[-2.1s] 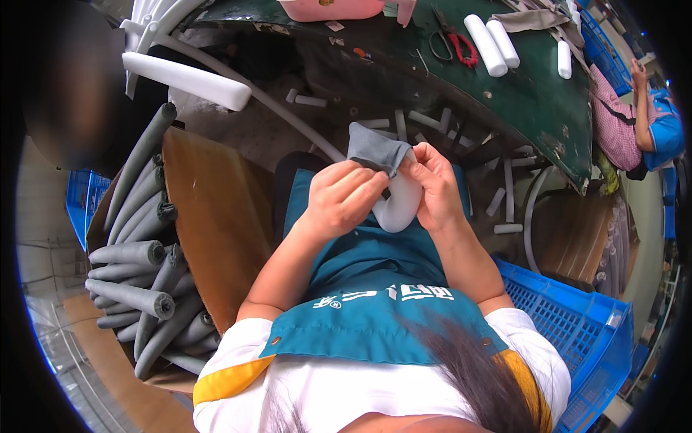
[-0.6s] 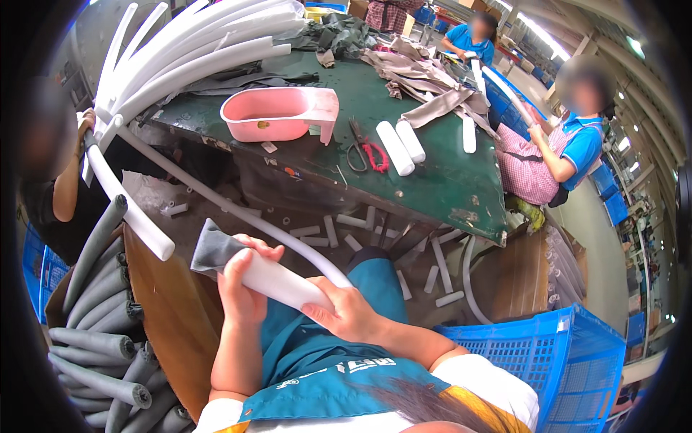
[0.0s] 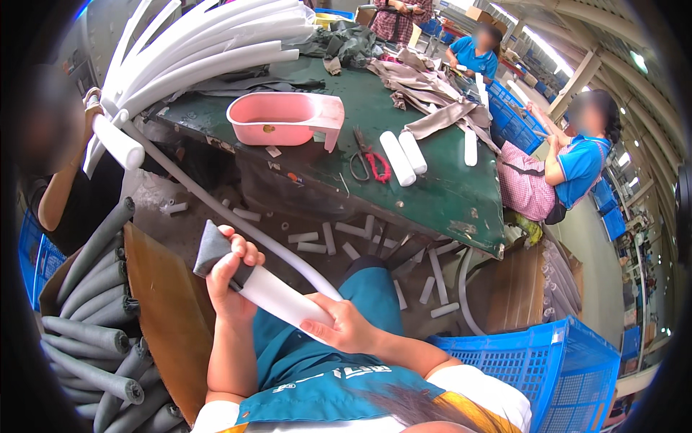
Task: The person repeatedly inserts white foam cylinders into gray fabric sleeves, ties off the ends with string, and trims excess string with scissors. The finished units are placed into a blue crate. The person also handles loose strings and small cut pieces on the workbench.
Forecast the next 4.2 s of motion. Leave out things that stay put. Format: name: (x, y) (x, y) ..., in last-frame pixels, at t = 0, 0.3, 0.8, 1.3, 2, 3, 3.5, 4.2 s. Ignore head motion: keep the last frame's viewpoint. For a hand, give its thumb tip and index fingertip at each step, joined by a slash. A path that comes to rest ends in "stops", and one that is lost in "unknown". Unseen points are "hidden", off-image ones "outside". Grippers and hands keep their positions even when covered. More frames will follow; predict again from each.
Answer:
gray fabric sleeve: (214, 249) (235, 252) (240, 262) (182, 238) (263, 246) (269, 257) (278, 252) (260, 244)
long white foam tube: (314, 298) (308, 297) (312, 298) (300, 249) (331, 320) (331, 314) (344, 321) (329, 313)
left hand: (231, 256)/(229, 228) (268, 270)/(270, 250) (281, 277)/(273, 257) (198, 230)/(194, 208) (294, 256)/(301, 253) (260, 228)/(264, 228) (304, 259)/(309, 259) (263, 227)/(273, 231)
right hand: (302, 326)/(298, 302) (306, 311)/(305, 295) (311, 310)/(312, 293) (317, 265)/(298, 223) (337, 322)/(328, 321) (328, 323)/(322, 313) (324, 298)/(322, 307) (319, 323)/(320, 313)

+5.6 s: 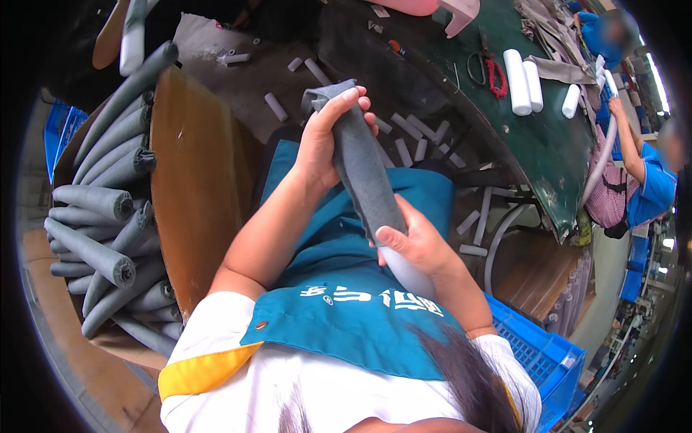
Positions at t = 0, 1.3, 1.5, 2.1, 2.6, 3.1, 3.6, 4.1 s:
gray fabric sleeve: (359, 162) (366, 123) (364, 114) (359, 136) (373, 128) (360, 122) (368, 134) (378, 140)
long white foam tube: (409, 271) (407, 263) (420, 268) (413, 277) (435, 278) (434, 276) (436, 283) (442, 282)
left hand: (349, 92)/(362, 93) (390, 142)/(401, 143) (390, 139)/(403, 133) (371, 119)/(391, 123) (385, 80)/(407, 112) (349, 47)/(383, 78) (359, 51)/(393, 81) (405, 147)/(416, 148)
right hand: (381, 229)/(372, 208) (385, 206)/(378, 198) (390, 212)/(381, 201) (381, 227)/(372, 214) (375, 230)/(372, 213) (367, 222)/(366, 187) (372, 223)/(378, 189) (391, 222)/(397, 196)

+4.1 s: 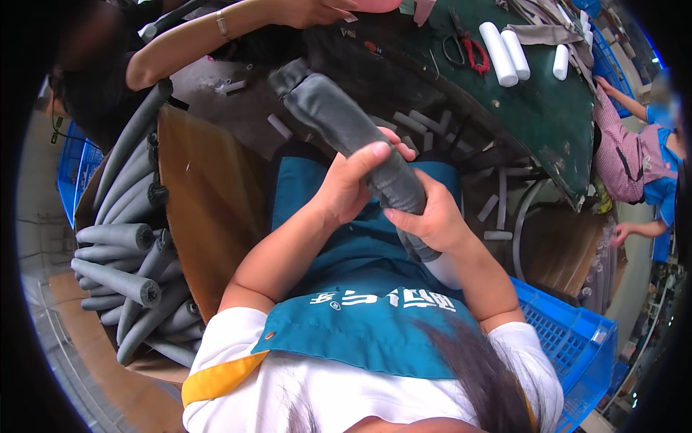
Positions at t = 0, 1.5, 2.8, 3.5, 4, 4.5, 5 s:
gray fabric sleeve: (359, 141) (396, 212) (414, 216) (420, 210) (412, 194) (397, 224) (409, 220)
long white foam tube: (446, 268) (449, 268) (444, 264) (440, 264) (440, 266) (429, 267) (435, 263)
left hand: (380, 142)/(397, 140) (419, 228)/(416, 197) (418, 225)/(416, 204) (419, 224)/(412, 201) (418, 208)/(412, 188) (427, 239)/(420, 205) (427, 231)/(419, 198)
right hand: (387, 217)/(392, 191) (428, 208)/(417, 194) (465, 241)/(445, 222) (428, 243)/(424, 225) (446, 194)/(471, 207) (407, 233)/(425, 222) (439, 221)/(437, 202)

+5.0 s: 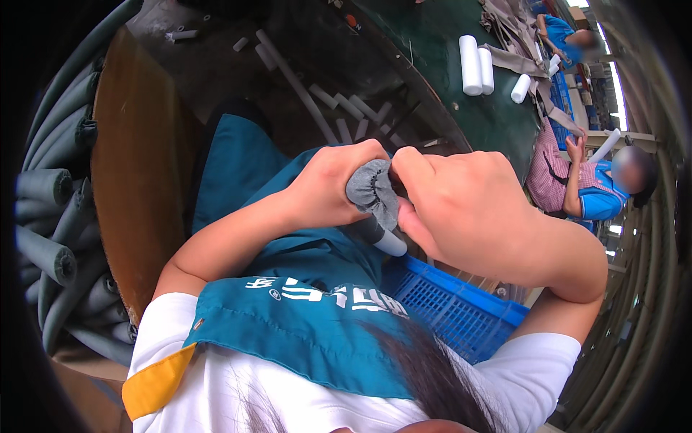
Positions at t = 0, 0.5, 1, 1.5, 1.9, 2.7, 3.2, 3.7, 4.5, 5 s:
gray fabric sleeve: (373, 195) (393, 199) (414, 201) (356, 158) (282, 107) (321, 175) (316, 184) (319, 217) (312, 217) (266, 234)
long white foam tube: (391, 244) (380, 244) (374, 250) (373, 246) (387, 232) (445, 194) (443, 192) (428, 191) (447, 184) (418, 182)
left hand: (383, 210)/(384, 174) (386, 216)/(399, 188) (413, 234)/(411, 213) (380, 174)/(388, 127) (222, 26)/(241, 17) (269, 217)/(267, 191) (226, 241)/(230, 212) (199, 298)/(200, 261) (228, 303)/(225, 271) (296, 260)/(278, 246)
right hand: (412, 199)/(414, 180) (416, 202)/(434, 211) (448, 185)/(467, 222) (370, 98)/(389, 134) (305, 194)/(307, 142) (370, 162)/(372, 151) (386, 167)/(392, 158) (414, 188)/(421, 186) (398, 171)/(404, 171) (308, 193)/(316, 187)

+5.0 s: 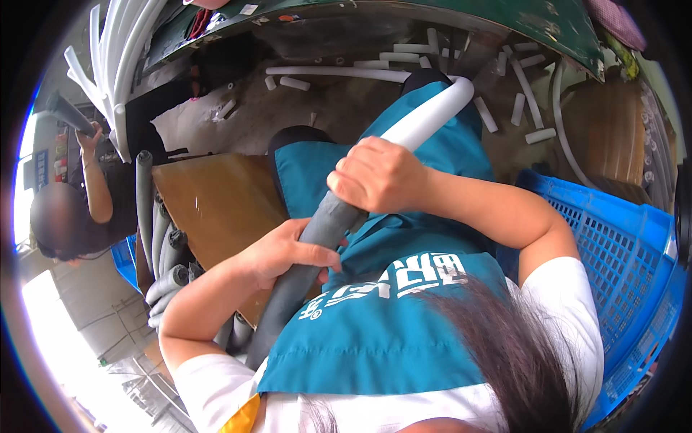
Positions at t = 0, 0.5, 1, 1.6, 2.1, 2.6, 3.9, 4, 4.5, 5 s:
gray fabric sleeve: (314, 240) (323, 236) (320, 232) (222, 261) (202, 291) (212, 277) (256, 259) (257, 261) (270, 264) (268, 263)
long white foam tube: (446, 103) (426, 68) (407, 65) (271, 59) (262, 66) (270, 59) (316, 47) (315, 47) (332, 44) (334, 41)
red and black scissors: (199, 23) (199, 23) (199, 23) (199, 23) (199, 26) (255, 11) (348, 177) (347, 174) (320, 172) (317, 168)
left hand: (336, 255)/(339, 243) (317, 293)/(318, 264) (316, 297)/(317, 258) (210, 190)/(237, 199) (201, 239)/(240, 233) (205, 224)/(248, 215) (249, 159)/(274, 166) (252, 161)/(274, 166) (283, 160)/(293, 155) (286, 165)/(296, 159)
right hand: (345, 183)/(340, 177) (389, 132)/(378, 120) (371, 131)/(359, 126) (257, 54)/(247, 40) (210, 40)/(192, 24) outside (353, 205)/(346, 185) (344, 196)/(346, 186) (314, 198)/(324, 180) (311, 188)/(330, 186)

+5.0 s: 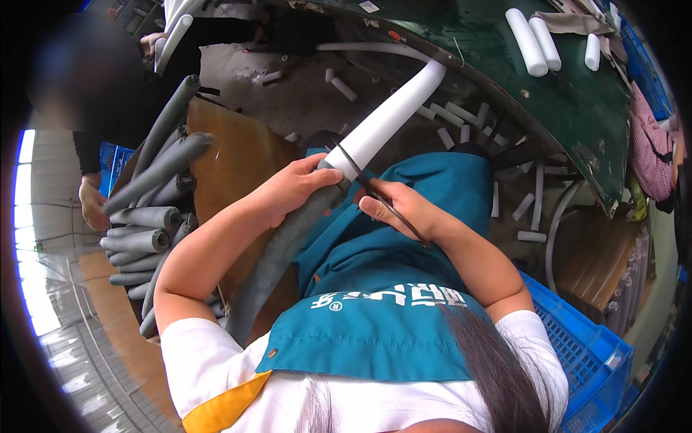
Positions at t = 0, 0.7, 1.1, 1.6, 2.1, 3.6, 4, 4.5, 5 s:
gray fabric sleeve: (279, 251) (271, 231) (244, 233) (236, 241) (286, 242) (150, 215) hidden hidden hidden
long white foam tube: (424, 82) (410, 130) (410, 130) (410, 130) (410, 130) (410, 130) (425, 132) (462, 92) (467, 100)
red and black scissors: (370, 189) (387, 197) (398, 84) (375, 5) stops
left hand: (342, 171)/(346, 168) (319, 155)/(323, 163) (265, 173)/(287, 172) (256, 190)/(282, 180) (289, 285)/(315, 206) (171, 242)/(154, 184) (241, 114)/(255, 60) outside outside
right hand: (362, 205)/(366, 208) (374, 210)/(384, 211) (389, 125)/(390, 120) (371, 1)/outside (423, 51)/(441, 49) (476, 133)/(445, 117) (484, 210)/(464, 212) (472, 108)/(472, 90) (471, 109)/(472, 88)

